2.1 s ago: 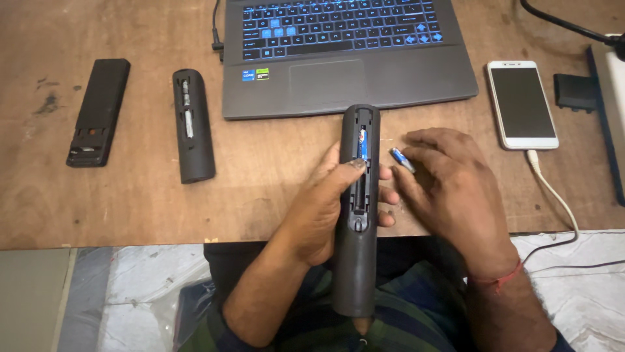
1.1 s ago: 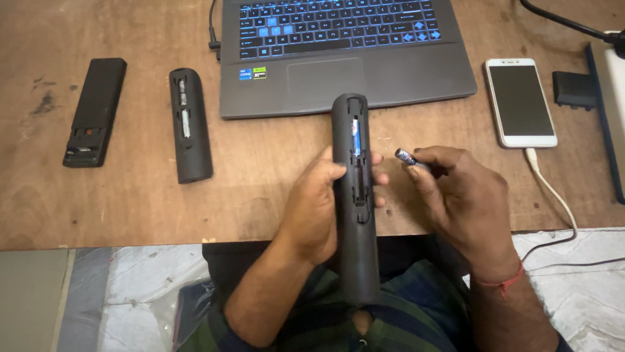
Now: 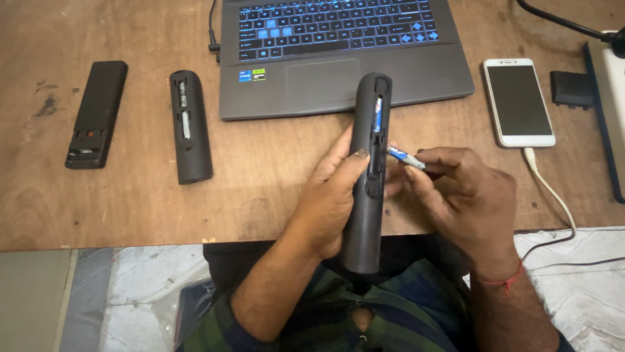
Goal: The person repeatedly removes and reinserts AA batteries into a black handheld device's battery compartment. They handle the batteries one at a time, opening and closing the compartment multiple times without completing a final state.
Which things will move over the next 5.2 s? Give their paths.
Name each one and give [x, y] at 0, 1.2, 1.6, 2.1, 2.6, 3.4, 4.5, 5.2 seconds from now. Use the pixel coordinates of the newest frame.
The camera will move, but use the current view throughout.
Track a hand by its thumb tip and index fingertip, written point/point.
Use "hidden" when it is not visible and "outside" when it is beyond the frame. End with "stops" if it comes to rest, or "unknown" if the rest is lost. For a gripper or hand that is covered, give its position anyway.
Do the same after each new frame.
long black rounded remote control: [368, 174] [376, 172] [381, 174] [375, 177] [375, 175] [382, 173] [388, 169] [378, 168]
blue battery: [378, 115] [396, 117] [400, 120] [390, 120] [388, 115] [406, 120] hidden [393, 112]
blue and silver battery: [405, 157] [398, 165] [394, 163] [384, 159] [380, 156] [392, 163] hidden [406, 156]
left hand: [363, 153]/[372, 121] [379, 166]/[398, 162] [383, 170]/[391, 133] [382, 175]/[374, 122] [379, 174]/[366, 121] [374, 173]/[377, 120] [390, 167]/[390, 120] [373, 163]/[364, 119]
right hand: [408, 172]/[427, 154] [396, 189]/[418, 171] [391, 186]/[403, 169] [398, 177]/[400, 165] [397, 181]/[404, 166] [392, 185]/[398, 170] [388, 185]/[402, 168] [404, 172]/[417, 165]

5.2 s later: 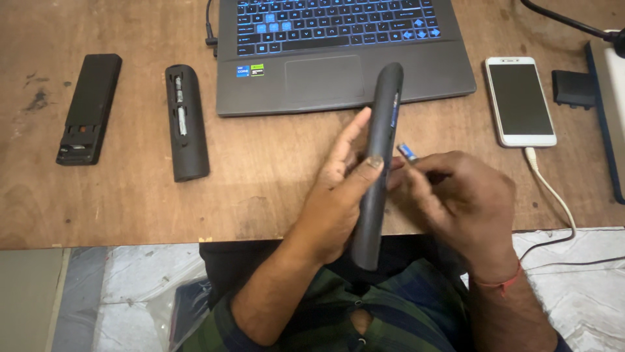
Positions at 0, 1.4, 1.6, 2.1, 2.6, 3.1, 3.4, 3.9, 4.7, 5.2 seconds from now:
long black rounded remote control: [379, 166] [378, 200] [377, 202] [375, 204] [378, 206] [377, 203] [378, 203] [367, 195] [367, 195] [372, 200]
blue battery: [395, 110] [412, 152] [412, 156] [412, 157] [411, 159] [413, 147] [413, 146] [438, 139] [430, 142] [429, 150]
left hand: [375, 162]/[365, 116] [385, 168]/[401, 132] [383, 171]/[398, 135] [383, 169]/[397, 135] [390, 170]/[398, 138] [384, 167]/[391, 134] [384, 168]/[391, 135] [355, 166]/[389, 128] [354, 165]/[387, 127] [374, 168]/[389, 128]
right hand: [406, 171]/[418, 163] [408, 162]/[431, 108] [408, 165]/[429, 113] [405, 166]/[425, 115] [409, 167]/[426, 121] [420, 169]/[413, 154] [412, 170]/[417, 155] [447, 148]/[466, 129] [432, 145]/[442, 132] [433, 160]/[449, 156]

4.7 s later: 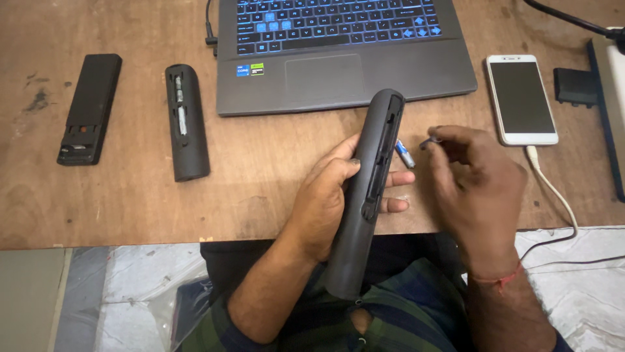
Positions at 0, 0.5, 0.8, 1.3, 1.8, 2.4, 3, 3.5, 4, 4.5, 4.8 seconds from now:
long black rounded remote control: [366, 195] [372, 200] [374, 201] [375, 202] [365, 200] [365, 201] [365, 204] [364, 190] [373, 177] [378, 180] [383, 185]
blue battery: [430, 142] [429, 149] [404, 154] [398, 145] [376, 138] [372, 135] [369, 136] [361, 130] [388, 119] [398, 125] [405, 129]
blue and silver battery: [404, 154] [404, 154] [404, 154] [404, 154] [404, 154] [403, 157] [416, 153] [412, 166] [396, 177] [393, 177] [400, 167]
left hand: [354, 165]/[387, 126] [373, 167]/[389, 127] [382, 171]/[396, 132] [380, 171]/[388, 135] [372, 157]/[384, 129] [369, 153]/[382, 139] [367, 156]/[383, 149] [346, 160]/[375, 128] [370, 151]/[380, 124] [375, 173]/[388, 128] [382, 176]/[393, 134]
right hand: [432, 145]/[442, 131] [433, 160]/[449, 156] [406, 177]/[416, 166] [401, 176]/[399, 161] [422, 152]/[429, 134] [406, 164]/[413, 153] [420, 161]/[422, 152] [410, 171]/[420, 158] [394, 190]/[420, 176] [384, 204]/[399, 189] [389, 190]/[401, 173]

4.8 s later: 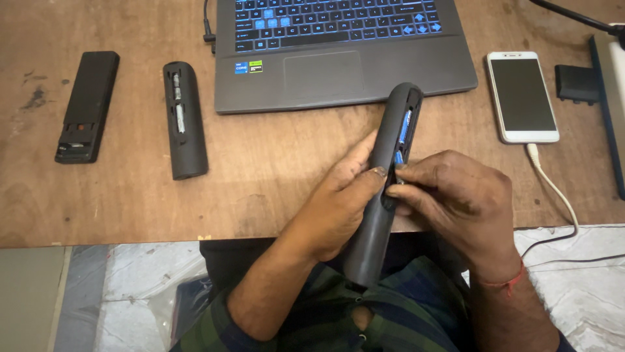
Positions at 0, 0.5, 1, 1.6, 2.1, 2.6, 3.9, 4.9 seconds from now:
long black rounded remote control: [383, 184] [373, 184] [373, 176] [372, 168] [383, 172] [381, 169] [363, 172] [373, 172]
blue battery: [405, 127] [389, 122] [385, 115] [394, 112] [409, 117] hidden [375, 112] [391, 115]
blue and silver battery: [399, 165] [381, 159] [377, 156] [383, 158] [394, 164] [394, 161] [421, 159] [406, 155]
left hand: [382, 175]/[393, 132] [378, 173]/[377, 125] [378, 174]/[367, 114] [362, 167]/[366, 110] [383, 166]/[379, 118] [385, 164]/[383, 114] [355, 157]/[366, 120] [373, 162]/[374, 119]
right hand: [389, 189]/[401, 171] [413, 166]/[421, 151] [410, 175]/[418, 165] [393, 181]/[401, 164] [393, 183]/[399, 167] [392, 181]/[401, 169] [421, 163]/[428, 149] [413, 168]/[424, 159]

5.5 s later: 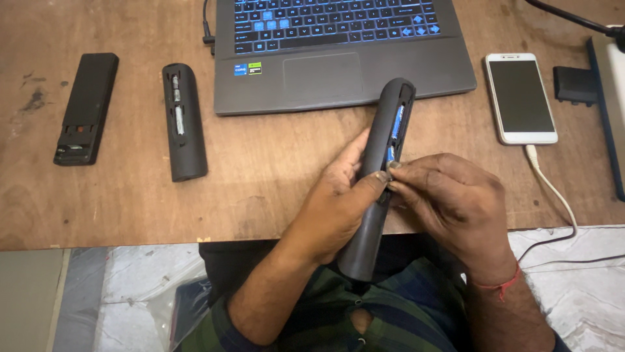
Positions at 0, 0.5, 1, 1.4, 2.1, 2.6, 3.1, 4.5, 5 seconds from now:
long black rounded remote control: [377, 180] [373, 179] [372, 176] [374, 177] [380, 196] [378, 200] [378, 198] [362, 178] [371, 173]
blue battery: [397, 122] [387, 118] [387, 115] [392, 117] [418, 149] [416, 149] [414, 148] [421, 142] [422, 140]
blue and silver battery: [391, 159] [380, 157] [380, 157] [381, 159] [397, 187] hidden hidden [371, 161] [383, 158]
left hand: [386, 175]/[385, 122] [374, 170]/[384, 134] [382, 171]/[378, 123] [382, 176]/[382, 121] [378, 185]/[398, 138] [381, 186]/[395, 140] [384, 180]/[394, 135] [348, 165]/[368, 119] [368, 160]/[365, 114]
right hand: [391, 186]/[396, 167] [413, 166]/[418, 146] [411, 166]/[418, 146] [417, 162]/[426, 142] [414, 160]/[430, 110] [409, 168]/[423, 120] [426, 164]/[415, 137] [426, 151]/[434, 145] [397, 172]/[405, 157]

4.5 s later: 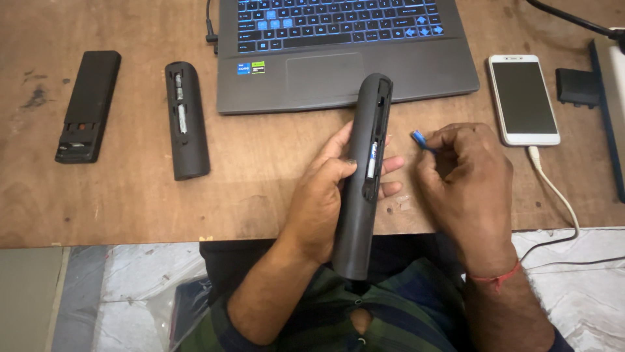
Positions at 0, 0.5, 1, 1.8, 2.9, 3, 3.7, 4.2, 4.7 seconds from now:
long black rounded remote control: [363, 177] [372, 172] [378, 171] [383, 167] [366, 163] [365, 163] [365, 158] [360, 166] [356, 178]
blue and silver battery: [372, 160] [384, 158] [390, 158] [394, 157] hidden hidden [406, 164] [414, 159] hidden
left hand: [349, 164]/[370, 119] [369, 159]/[367, 114] [378, 162]/[372, 118] [386, 165]/[375, 115] [354, 151]/[371, 121] [355, 149]/[371, 118] [351, 144]/[371, 114] [344, 150]/[360, 122] [331, 128]/[370, 129]
right hand: [427, 151]/[435, 145] [398, 171]/[406, 157] [389, 179]/[396, 166] [394, 176]/[405, 168] [408, 163]/[409, 146] [407, 167]/[406, 148] [399, 174]/[405, 159] [405, 164]/[408, 149] [397, 159]/[397, 138]

